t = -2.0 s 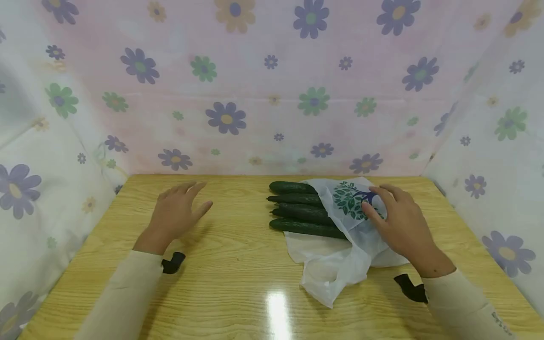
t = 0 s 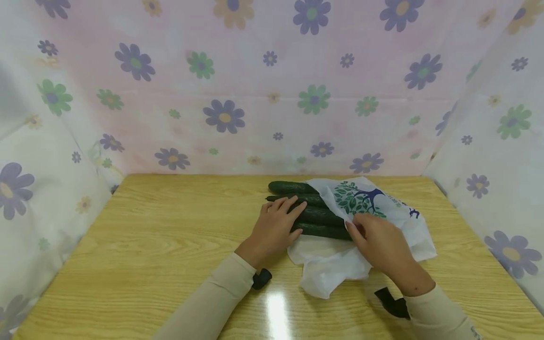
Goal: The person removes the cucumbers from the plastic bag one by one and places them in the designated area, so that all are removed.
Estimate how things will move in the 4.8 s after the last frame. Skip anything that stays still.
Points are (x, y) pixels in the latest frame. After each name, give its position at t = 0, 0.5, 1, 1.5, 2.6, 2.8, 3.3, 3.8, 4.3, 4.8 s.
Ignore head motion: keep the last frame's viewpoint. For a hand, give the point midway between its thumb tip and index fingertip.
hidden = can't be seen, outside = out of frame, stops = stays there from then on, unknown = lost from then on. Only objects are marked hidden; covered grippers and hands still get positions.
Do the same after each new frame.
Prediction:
slender green cucumber: (318, 216) (321, 217) (324, 220) (325, 223) (325, 222) (324, 221) (321, 218) (315, 215) (309, 214) (295, 212)
left hand: (310, 218) (310, 220) (312, 222) (315, 222) (315, 222) (313, 221) (309, 217) (305, 214) (300, 212) (282, 211)

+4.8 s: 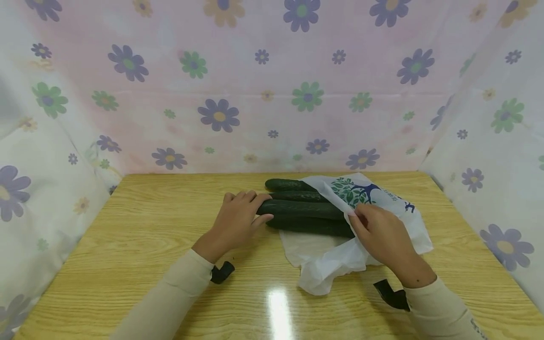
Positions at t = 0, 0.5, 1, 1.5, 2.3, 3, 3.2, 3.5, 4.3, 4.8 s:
slender green cucumber: (290, 209) (273, 207) (253, 206) (228, 200) (198, 200) (189, 200) (188, 198) stops
left hand: (277, 208) (258, 208) (237, 207) (208, 203) (179, 203) (175, 200) (172, 198) (176, 199) (191, 191) (265, 191)

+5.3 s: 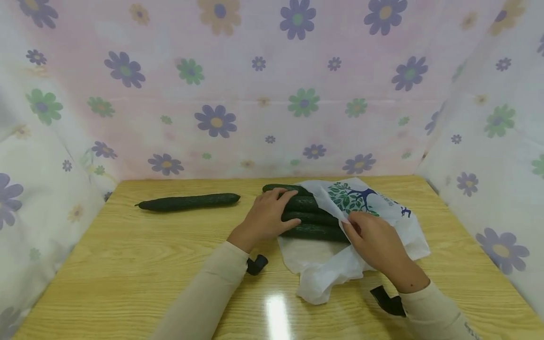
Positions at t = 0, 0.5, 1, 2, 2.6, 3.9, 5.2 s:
thick green cucumber: (307, 204) (305, 204) (307, 205) (313, 217) (316, 220) (313, 219) (270, 209)
left hand: (305, 207) (304, 209) (305, 213) (309, 217) (313, 221) (310, 217) (257, 209)

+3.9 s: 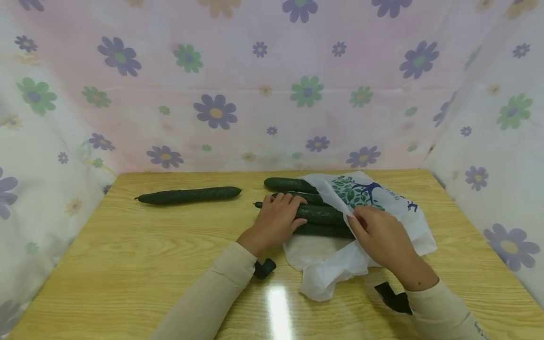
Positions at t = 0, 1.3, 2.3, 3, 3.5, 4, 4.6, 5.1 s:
thick green cucumber: (316, 214) (271, 205) (187, 207) stops
left hand: (312, 212) (258, 203) (180, 210) (178, 208) (197, 204) (265, 208) (312, 221) (312, 228)

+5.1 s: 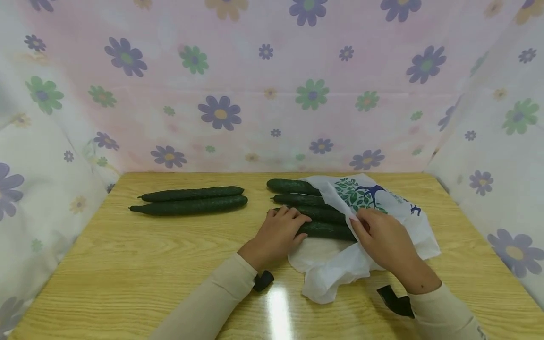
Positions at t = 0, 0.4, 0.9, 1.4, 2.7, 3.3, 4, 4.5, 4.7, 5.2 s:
long green cucumber with curled stem: (322, 230) (322, 232) (324, 235) (325, 236) (325, 238) (317, 231) (294, 217) (259, 211) (243, 211) (210, 221)
left hand: (315, 230) (315, 233) (315, 237) (316, 232) (318, 237) (306, 228) (285, 217) (245, 212) (232, 213) (191, 223)

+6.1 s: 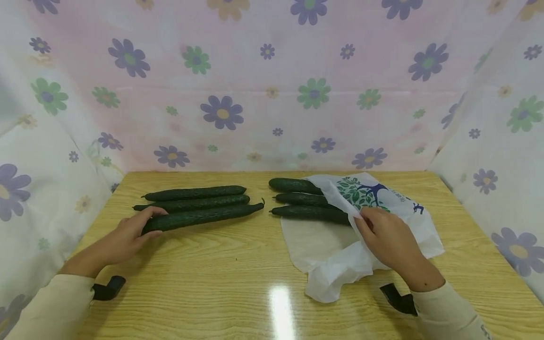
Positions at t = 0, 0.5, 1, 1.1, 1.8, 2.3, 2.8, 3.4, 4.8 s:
green cucumber: (317, 213) (317, 213) (317, 213) (317, 213) (317, 213) (317, 213) (317, 213) (322, 214) (329, 231)
left hand: (169, 223) (169, 223) (164, 222) (164, 223) (223, 210) (257, 206) (282, 210) (313, 216) (317, 228)

